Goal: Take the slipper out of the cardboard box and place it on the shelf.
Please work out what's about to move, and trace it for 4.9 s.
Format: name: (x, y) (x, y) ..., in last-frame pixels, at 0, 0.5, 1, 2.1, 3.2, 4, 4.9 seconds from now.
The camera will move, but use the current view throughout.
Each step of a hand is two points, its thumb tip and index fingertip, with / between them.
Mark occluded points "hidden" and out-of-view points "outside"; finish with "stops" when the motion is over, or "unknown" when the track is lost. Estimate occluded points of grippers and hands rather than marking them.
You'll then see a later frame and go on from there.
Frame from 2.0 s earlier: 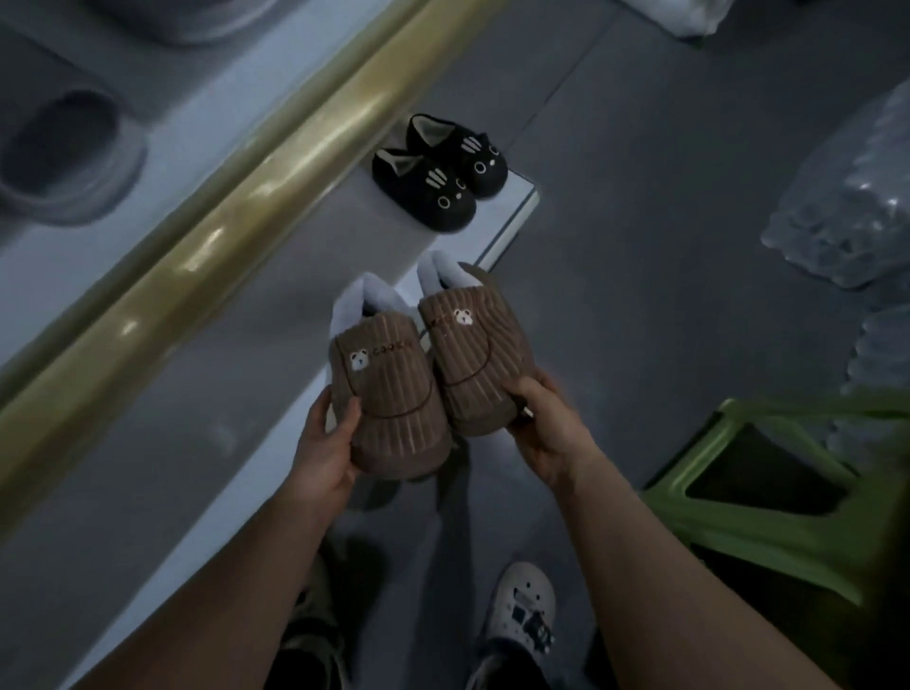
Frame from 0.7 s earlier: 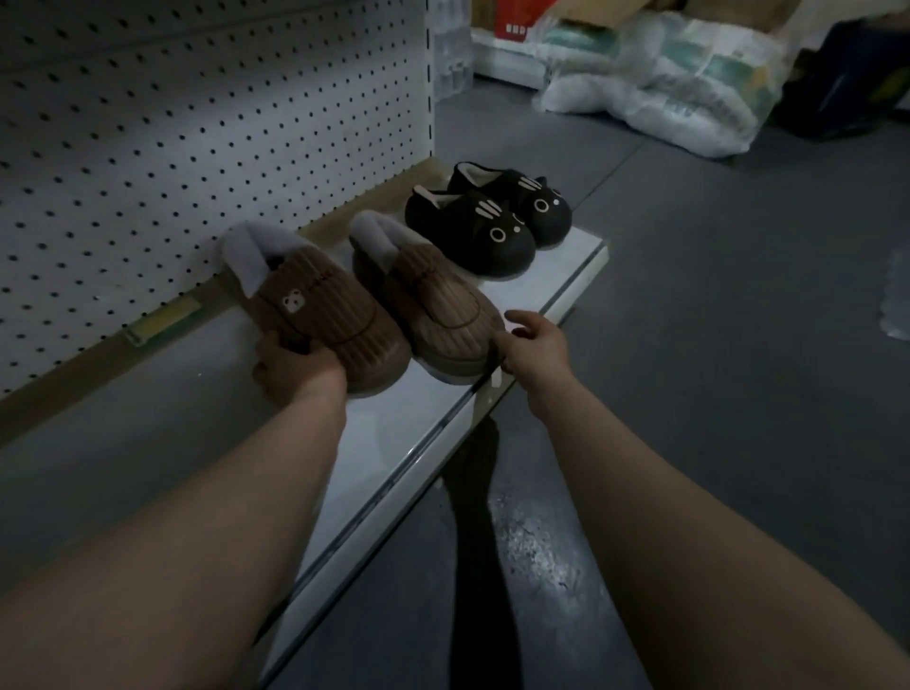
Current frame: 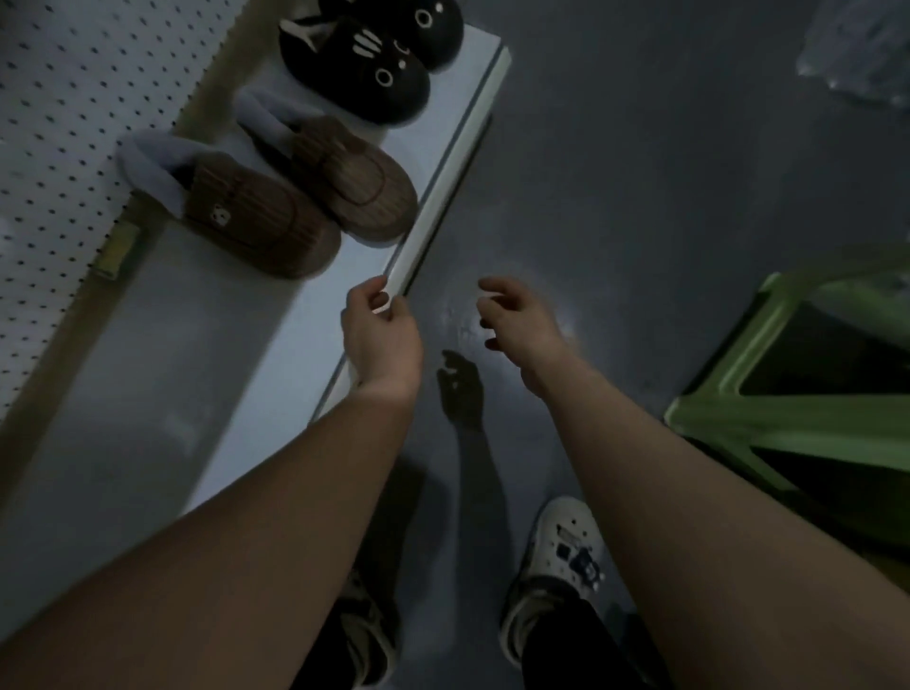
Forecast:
left hand: (392, 300)/(382, 278) (513, 386)/(512, 367) outside outside outside outside outside
right hand: (485, 301)/(480, 284) (590, 426)/(585, 392) outside outside outside outside outside

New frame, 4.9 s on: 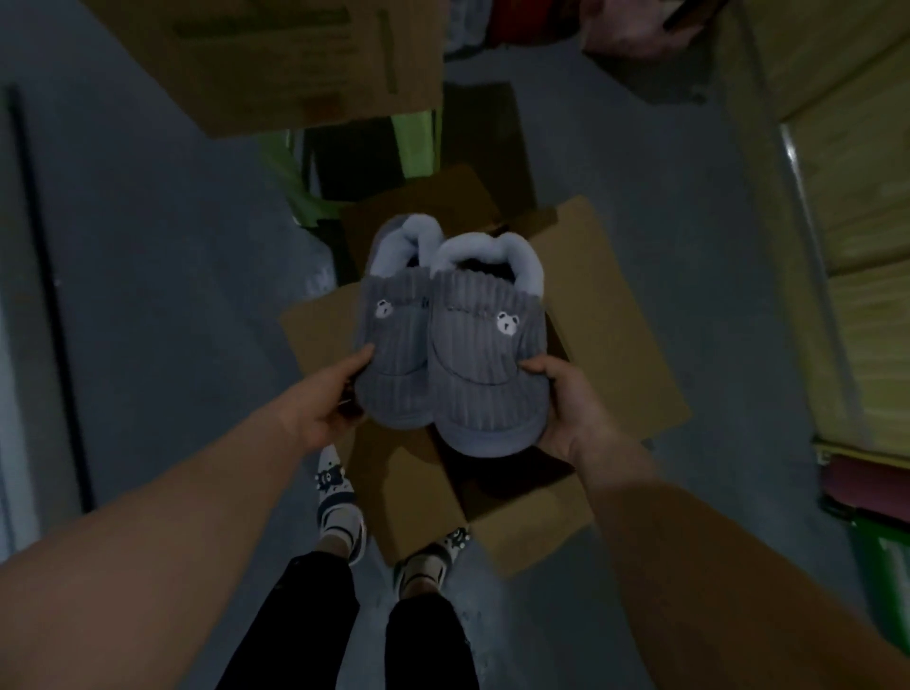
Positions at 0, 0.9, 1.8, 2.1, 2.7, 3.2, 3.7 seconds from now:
gray ribbed bear slipper: (488, 346) (221, 352) outside outside outside outside outside
gray ribbed bear slipper: (398, 324) (189, 413) outside outside outside outside outside
left hand: (383, 350)/(391, 365) (162, 448)/(183, 444) outside outside outside outside (59, 405)/(68, 397)
right hand: (512, 367)/(492, 358) (270, 372)/(315, 344) outside outside outside outside (89, 385)/(105, 352)

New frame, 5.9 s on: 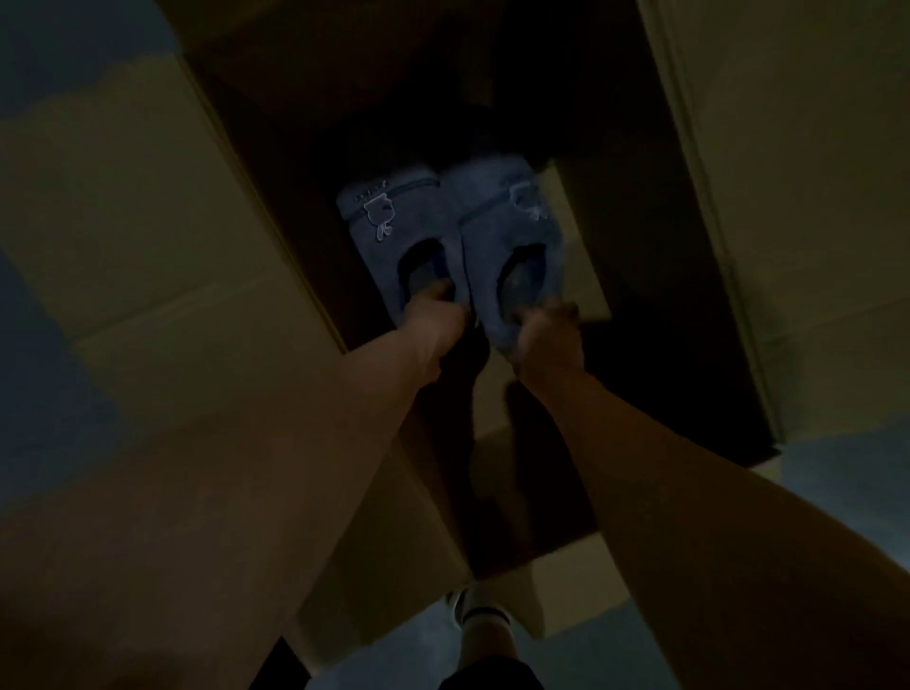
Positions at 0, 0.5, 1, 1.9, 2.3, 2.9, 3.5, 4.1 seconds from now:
purple plush rabbit slipper: (509, 245) (509, 263) (518, 310) (375, 132) (362, 128) (398, 132) (241, 176) hidden
purple plush rabbit slipper: (405, 242) (407, 247) (383, 197) (442, 250) (482, 242) (512, 367) hidden hidden
left hand: (468, 310)/(470, 292) (475, 325)/(486, 310) (456, 241)/(408, 246) (367, 175)/(331, 133) (359, 169)/(324, 139) (353, 172)/(327, 171) (126, 374)/(263, 346) outside
right hand: (519, 322)/(518, 308) (480, 367)/(503, 322) (609, 388)/(596, 361) (437, 306)/(443, 291) (449, 235)/(498, 222) (546, 352)/(546, 345) (597, 432)/(535, 361) unknown

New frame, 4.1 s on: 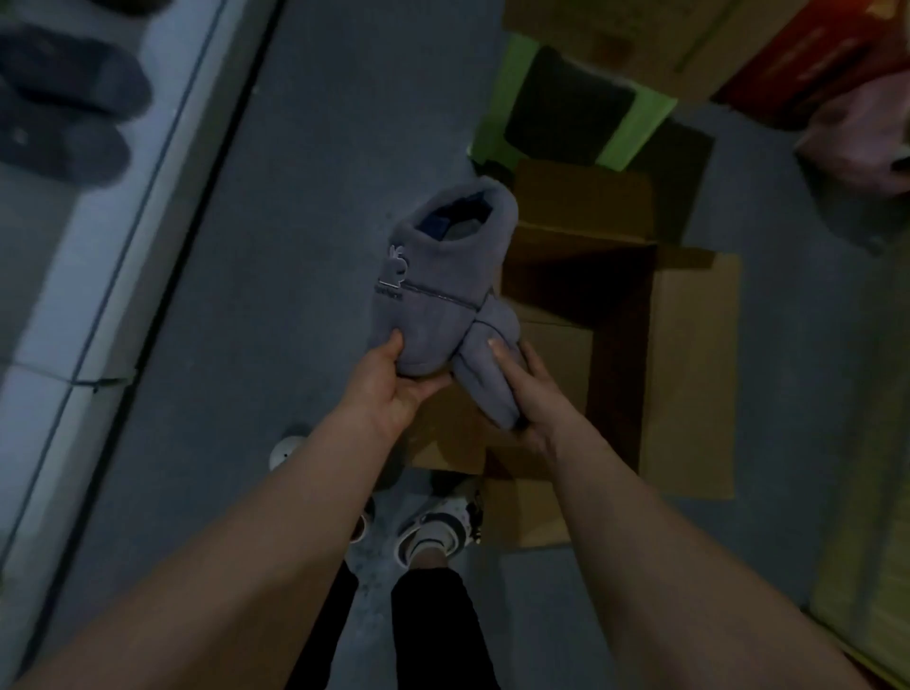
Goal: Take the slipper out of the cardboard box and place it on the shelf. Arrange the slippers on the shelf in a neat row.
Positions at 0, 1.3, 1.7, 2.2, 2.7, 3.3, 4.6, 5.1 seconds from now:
purple plush rabbit slipper: (441, 277) (18, 327) outside outside outside outside outside hidden
purple plush rabbit slipper: (491, 363) (60, 262) (23, 241) outside outside stops
left hand: (407, 328)/(422, 326) (62, 357)/(63, 352) (35, 340)/(16, 337) (67, 341)/(51, 349) (54, 328)/(41, 331) outside unknown
right hand: (485, 335)/(511, 339) (126, 290)/(141, 271) (91, 258)/(101, 243) (67, 255)/(45, 235) (97, 269)/(86, 244) outside unknown

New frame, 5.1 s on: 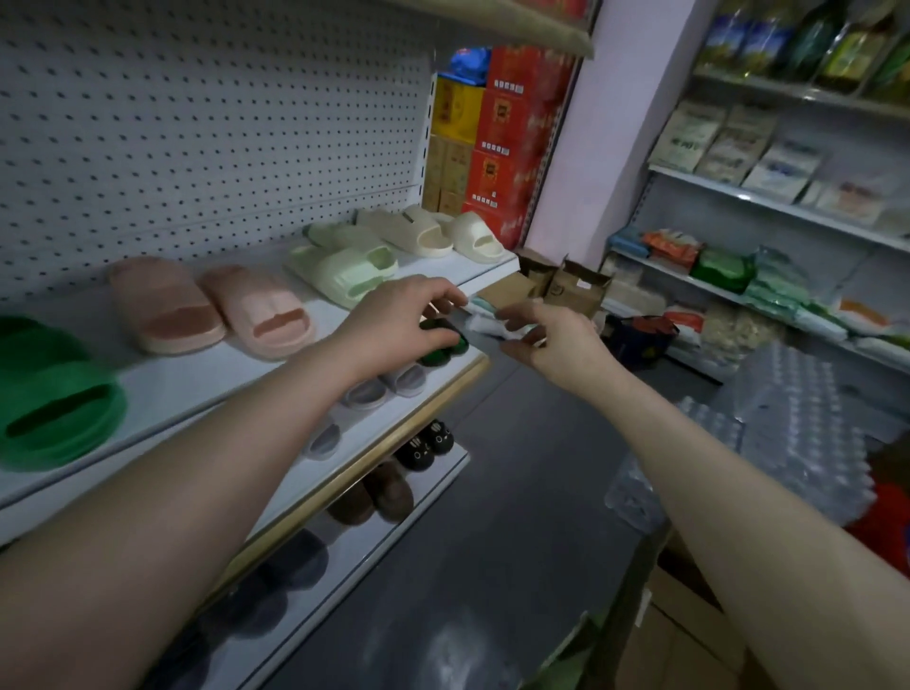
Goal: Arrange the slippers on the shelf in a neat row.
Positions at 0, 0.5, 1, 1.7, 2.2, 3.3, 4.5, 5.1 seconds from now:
cream slide sandal: (407, 230) (407, 230) (407, 230) (411, 234) (407, 239) (435, 248) (434, 241) (440, 238)
left hand: (458, 339)/(466, 306) (471, 265)/(475, 251) (459, 233)/(461, 222) (443, 244)/(423, 213) (419, 245)/(407, 208) (461, 243)/(439, 210) stops
right hand: (505, 344)/(499, 314) (502, 269)/(495, 249) (490, 232)/(480, 216) (471, 236)/(462, 211) (470, 238)/(460, 211) (469, 241)/(473, 210) (466, 235)/(465, 201) (464, 236)/(467, 206)

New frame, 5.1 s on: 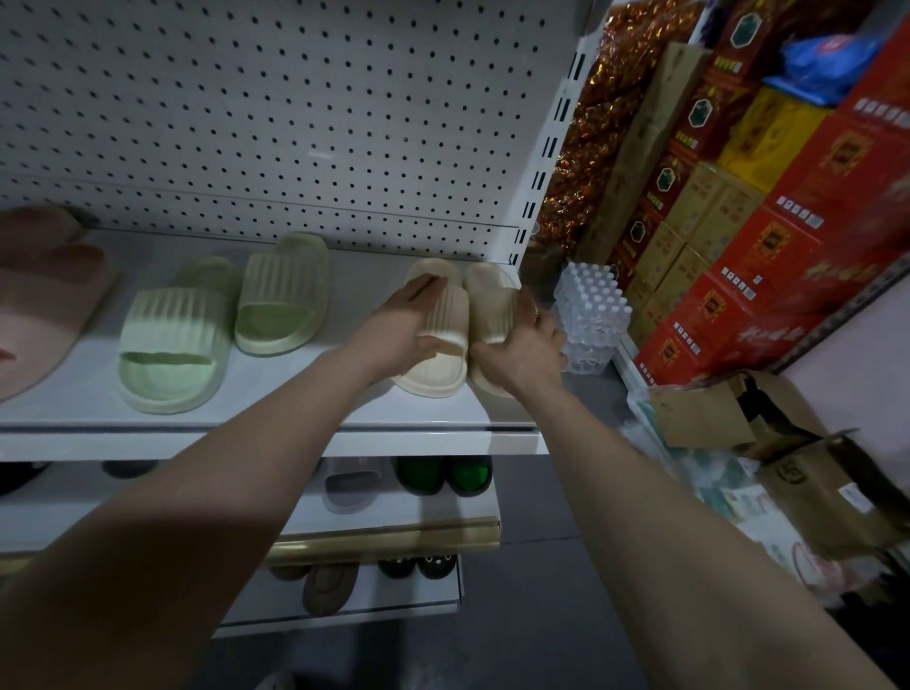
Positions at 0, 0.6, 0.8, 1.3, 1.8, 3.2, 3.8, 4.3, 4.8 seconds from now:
light green slide sandal: (178, 336) (178, 336) (178, 336) (178, 336) (178, 336) (190, 326) (212, 318) stops
light green slide sandal: (283, 294) (283, 294) (283, 294) (283, 294) (283, 294) (308, 337) (308, 321) stops
left hand: (443, 346)/(443, 272) (449, 348)/(442, 275) (446, 352)/(439, 276) (412, 314)/(407, 270) (244, 329)/(243, 261) (211, 349)/(229, 271) (228, 344)/(241, 266) stops
right hand: (476, 344)/(529, 292) (472, 342)/(527, 294) (476, 328)/(521, 295) (460, 288)/(465, 267) (304, 310)/(312, 253) (299, 352)/(312, 287) (313, 334)/(309, 276) (312, 339)/(306, 283) (305, 342)/(302, 280)

